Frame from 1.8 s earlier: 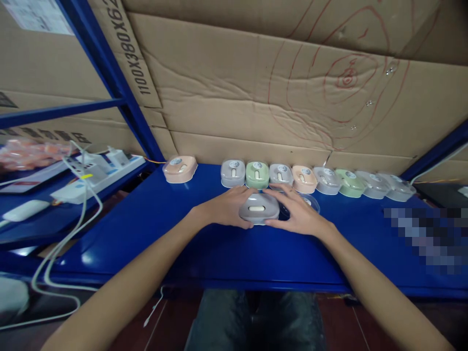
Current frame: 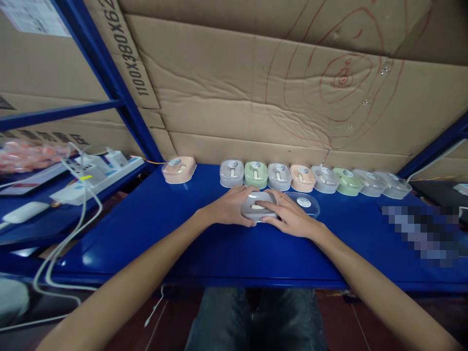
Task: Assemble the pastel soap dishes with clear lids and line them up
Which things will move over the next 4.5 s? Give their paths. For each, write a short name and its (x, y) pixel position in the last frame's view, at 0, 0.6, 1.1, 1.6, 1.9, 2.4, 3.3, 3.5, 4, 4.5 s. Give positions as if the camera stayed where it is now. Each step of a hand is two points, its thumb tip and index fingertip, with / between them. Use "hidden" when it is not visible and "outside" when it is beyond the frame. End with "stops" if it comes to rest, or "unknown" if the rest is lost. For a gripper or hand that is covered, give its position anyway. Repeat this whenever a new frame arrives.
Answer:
gray slotted soap dish tray: (258, 206) (260, 203) (264, 199) (268, 214) (256, 230) (257, 230) (260, 224) (269, 205) (269, 202) (263, 205)
cream base of gray soap dish: hidden hidden (261, 215) (252, 198) (256, 201) (255, 202) (255, 200) (246, 202) (251, 210) (257, 218)
left hand: (254, 226)/(263, 195) (257, 226)/(264, 192) (258, 224)/(261, 181) (242, 211)/(255, 190) (244, 199)/(250, 192) (246, 201)/(251, 192) (244, 209)/(253, 192) (249, 215)/(256, 190) (250, 226)/(259, 186) (250, 229)/(257, 182)
right hand: (262, 220)/(254, 204) (260, 223)/(254, 204) (268, 212)/(263, 196) (274, 230)/(269, 205) (260, 251)/(258, 222) (260, 253)/(260, 217) (264, 244)/(255, 213) (270, 225)/(268, 196) (269, 217)/(267, 193) (265, 223)/(259, 201)

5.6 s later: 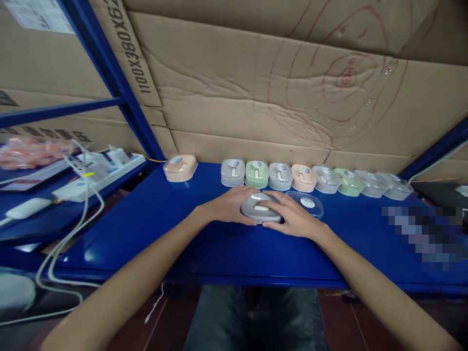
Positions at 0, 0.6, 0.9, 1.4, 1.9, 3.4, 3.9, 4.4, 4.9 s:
clear lid with round sticker: (304, 205) (299, 202) (299, 197) (270, 204) (269, 206) stops
left hand: (258, 227)/(265, 197) (256, 228)/(263, 195) (255, 227)/(262, 190) (264, 229)/(266, 180) (267, 228)/(270, 184) (265, 231)/(271, 193) stops
right hand: (263, 226)/(256, 206) (288, 212)/(292, 198) (295, 211)/(292, 194) (270, 215)/(266, 192) (266, 222)/(260, 196) (263, 231)/(255, 199) stops

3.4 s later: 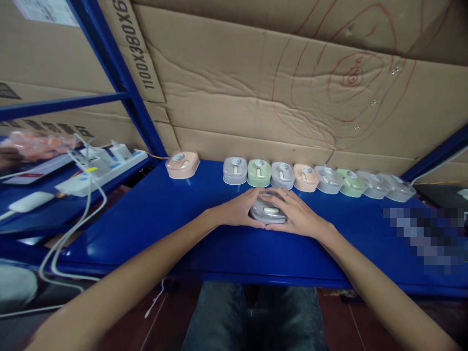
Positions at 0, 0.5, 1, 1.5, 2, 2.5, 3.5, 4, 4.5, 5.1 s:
gray slotted soap dish tray: (268, 212) (268, 211) (269, 209) (269, 210) (242, 209) (195, 197) (214, 168) (210, 168) stops
clear lid with round sticker: (269, 208) (269, 207) (269, 205) (270, 206) (242, 206) (195, 193) (214, 164) (210, 164) stops
peach slotted soap dish tray: (183, 166) (183, 166) (183, 166) (183, 166) (183, 166) (183, 166) (183, 166) (178, 180) (213, 190) (267, 205)
clear lid with round sticker: (182, 161) (182, 161) (182, 161) (182, 161) (182, 161) (182, 161) (182, 161) (179, 175) (215, 186) (266, 202)
left hand: (267, 230)/(273, 192) (266, 229)/(272, 192) (266, 228)/(271, 192) (266, 228)/(271, 191) (236, 226)/(235, 199) (195, 214)/(199, 187) (215, 172)/(211, 156) (192, 169)/(174, 164) unknown
right hand: (265, 229)/(257, 198) (266, 230)/(257, 198) (265, 229)/(257, 198) (265, 229)/(259, 197) (282, 191)/(271, 194) (278, 193)/(269, 197) (276, 195)/(269, 202) (275, 195)/(269, 203) (265, 214)/(264, 198) (262, 224)/(265, 190)

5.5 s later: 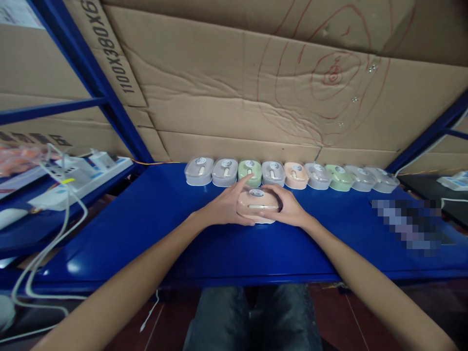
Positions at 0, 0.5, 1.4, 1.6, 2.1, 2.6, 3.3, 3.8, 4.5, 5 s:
peach slotted soap dish tray: (258, 208) (250, 205) (253, 208) (252, 208) (252, 207) (253, 204) (262, 196) (249, 230) (244, 230) (244, 230)
cream base of peach soap dish: hidden hidden hidden hidden hidden (258, 221) (242, 202) (245, 199) stops
clear lid with round sticker: (259, 201) (289, 192) (293, 202) stops
left hand: (256, 226)/(255, 175) (246, 222)/(252, 199) (250, 225)/(261, 199) (250, 226)/(259, 196) (247, 224)/(259, 198) (249, 228)/(253, 188) (247, 215)/(251, 193) (234, 214)/(243, 187) (232, 207)/(241, 188) (235, 208)/(242, 189)
right hand: (258, 215)/(260, 189) (285, 204)/(282, 180) (257, 229)/(249, 198) (257, 226)/(250, 198) (257, 223)/(252, 205) (259, 213)/(256, 202) (271, 205)/(270, 193) (257, 251)/(261, 221) (253, 260)/(250, 219) (253, 253)/(247, 220)

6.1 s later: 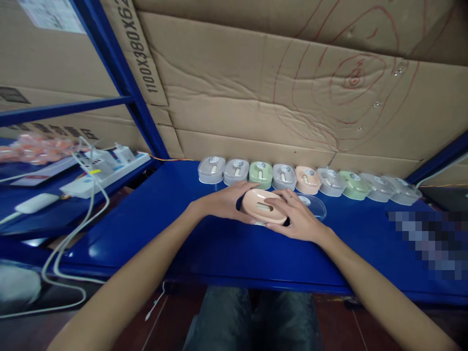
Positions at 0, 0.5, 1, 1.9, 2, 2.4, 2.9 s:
clear lid with round sticker: (309, 207) (309, 207) (309, 207) (309, 189) (304, 189) (271, 206) (271, 208)
left hand: (256, 224)/(263, 187) (259, 227)/(267, 200) unknown
right hand: (267, 225)/(263, 203) (267, 226)/(261, 204) (270, 224)/(266, 199) (296, 201)/(294, 184) (293, 200)/(291, 180) (267, 221)/(262, 197) (267, 222)/(263, 196)

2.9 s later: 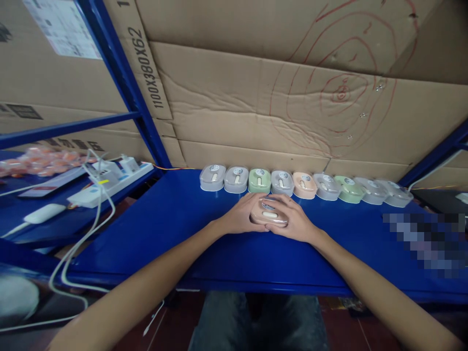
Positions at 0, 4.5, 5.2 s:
peach slotted soap dish tray: (269, 215) (177, 172) (177, 173)
clear lid with round sticker: (270, 212) (177, 168) (177, 169)
gray soap dish with clear lid: (396, 194) (381, 192) (377, 176)
left hand: (270, 231)/(270, 196) (199, 174)/(192, 166) (198, 173)/(192, 166)
right hand: (266, 226)/(262, 202) (375, 188)/(381, 187) (381, 178)/(388, 169)

